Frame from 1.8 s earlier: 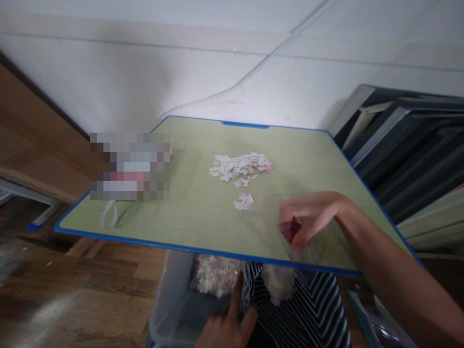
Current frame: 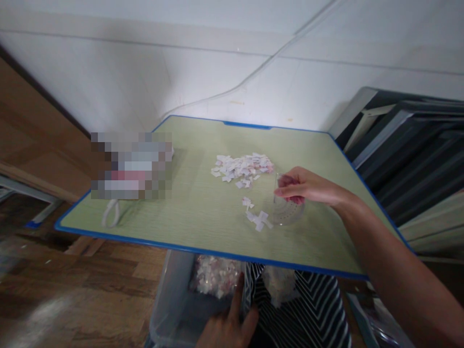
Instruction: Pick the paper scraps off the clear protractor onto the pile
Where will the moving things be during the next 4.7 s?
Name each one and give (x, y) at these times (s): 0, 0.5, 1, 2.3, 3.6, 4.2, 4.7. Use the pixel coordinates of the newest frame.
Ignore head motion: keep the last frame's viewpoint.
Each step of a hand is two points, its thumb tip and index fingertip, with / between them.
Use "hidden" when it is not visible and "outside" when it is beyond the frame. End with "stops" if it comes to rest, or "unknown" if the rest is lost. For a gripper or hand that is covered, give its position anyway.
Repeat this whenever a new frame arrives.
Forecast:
clear plastic protractor: (287, 206) (284, 204) (294, 226) (282, 211) (297, 223) (280, 215) (281, 212)
small cluster of white paper scraps: (258, 217) (248, 203) stops
right hand: (273, 193)/(289, 199) (273, 194)/(289, 201) (277, 216)/(294, 215) (269, 200)/(286, 205) (282, 222)/(294, 221) (263, 201)/(280, 205) (267, 206)/(286, 210)

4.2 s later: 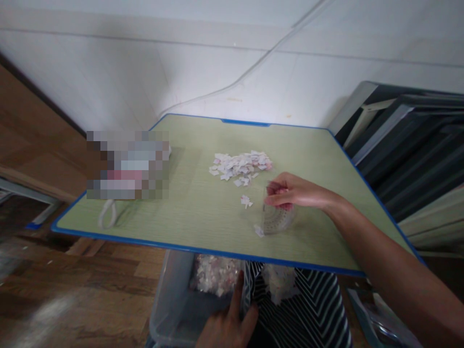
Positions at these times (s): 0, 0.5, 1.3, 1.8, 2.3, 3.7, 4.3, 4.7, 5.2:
clear plastic protractor: (278, 213) (279, 210) (290, 206) (307, 239) (280, 223) (265, 228) (248, 227) (249, 236) (271, 191)
right hand: (261, 199)/(278, 203) (266, 204)/(285, 208) (275, 196)/(297, 197) (293, 247)/(303, 237) (268, 216)/(279, 216) (254, 221)/(266, 221) (242, 217)/(254, 220) (243, 227)/(256, 230) (266, 176)/(280, 186)

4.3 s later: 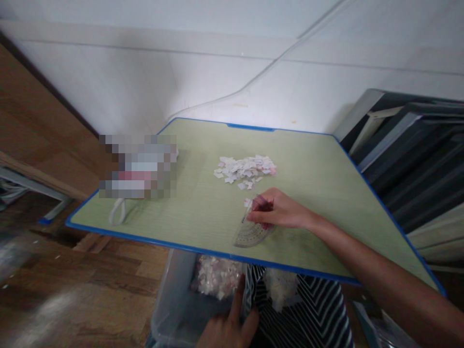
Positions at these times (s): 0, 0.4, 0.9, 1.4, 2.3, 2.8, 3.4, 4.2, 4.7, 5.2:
clear plastic protractor: (251, 230) (252, 239) (275, 195) (275, 192) (290, 216) (297, 232) (300, 233) (288, 234) (307, 241) (286, 188)
small cluster of white paper scraps: (248, 204) (248, 204) (248, 204) (253, 203) (276, 237) (292, 265) (291, 260) (288, 264) (303, 269) hidden
right hand: (245, 220)/(257, 223) (246, 230)/(258, 233) (270, 180)/(284, 190) (270, 180)/(283, 190) (275, 206)/(293, 207) (283, 227)/(297, 227) (284, 226)/(298, 227) (278, 227)/(289, 227) (296, 237)/(305, 233) (280, 180)/(291, 186)

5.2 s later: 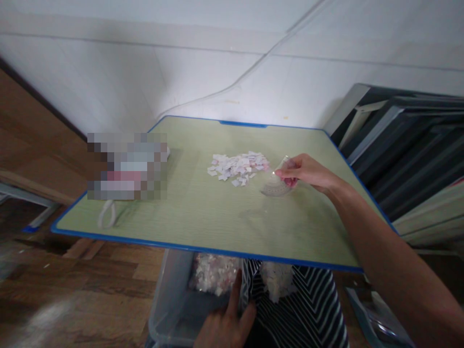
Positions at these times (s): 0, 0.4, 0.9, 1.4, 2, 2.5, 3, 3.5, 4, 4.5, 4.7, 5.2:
clear plastic protractor: (278, 183) (281, 205) (294, 232) (300, 236) (299, 238) (266, 191) (240, 234) (258, 184) (265, 180) stops
right hand: (273, 175)/(284, 181) (272, 197)/(284, 199) (283, 228)/(293, 222) (288, 237)/(296, 231) (291, 238)/(293, 232) (260, 185)/(272, 189) (233, 223)/(248, 227) (257, 172)/(265, 185) (264, 169)/(273, 176) stops

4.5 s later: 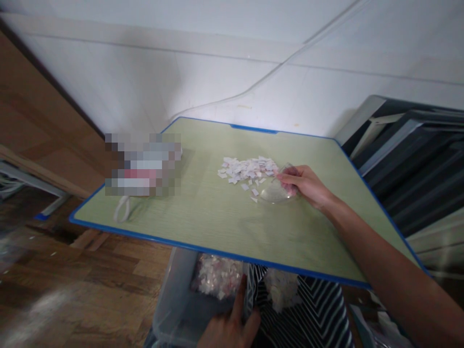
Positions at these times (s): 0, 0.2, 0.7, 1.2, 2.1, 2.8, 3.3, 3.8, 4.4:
clear plastic protractor: (277, 189) (275, 188) (278, 187) (301, 227) (291, 216) (277, 193) (277, 194) (267, 220) (274, 233)
square white paper scrap: (255, 192) (255, 192) (255, 192) (292, 252) (302, 272) hidden hidden hidden hidden
right hand: (275, 177)/(283, 185) (273, 175)/(281, 185) (275, 175)/(282, 184) (288, 218)/(304, 215) (278, 204)/(293, 209) (273, 180)/(283, 189) (273, 182)/(285, 191) (261, 210)/(273, 213) (264, 221)/(275, 224)

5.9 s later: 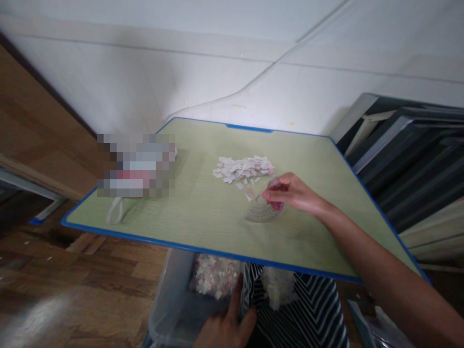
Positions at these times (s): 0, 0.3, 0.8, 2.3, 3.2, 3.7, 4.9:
clear plastic protractor: (264, 207) (260, 210) (249, 220) (236, 236) (268, 191) (266, 193) (306, 242)
right hand: (258, 198)/(270, 204) (254, 198)/(266, 206) (246, 205)/(257, 215) (230, 221)/(245, 230) (264, 176)/(277, 188) (264, 180)/(277, 189) (286, 235)/(303, 225)

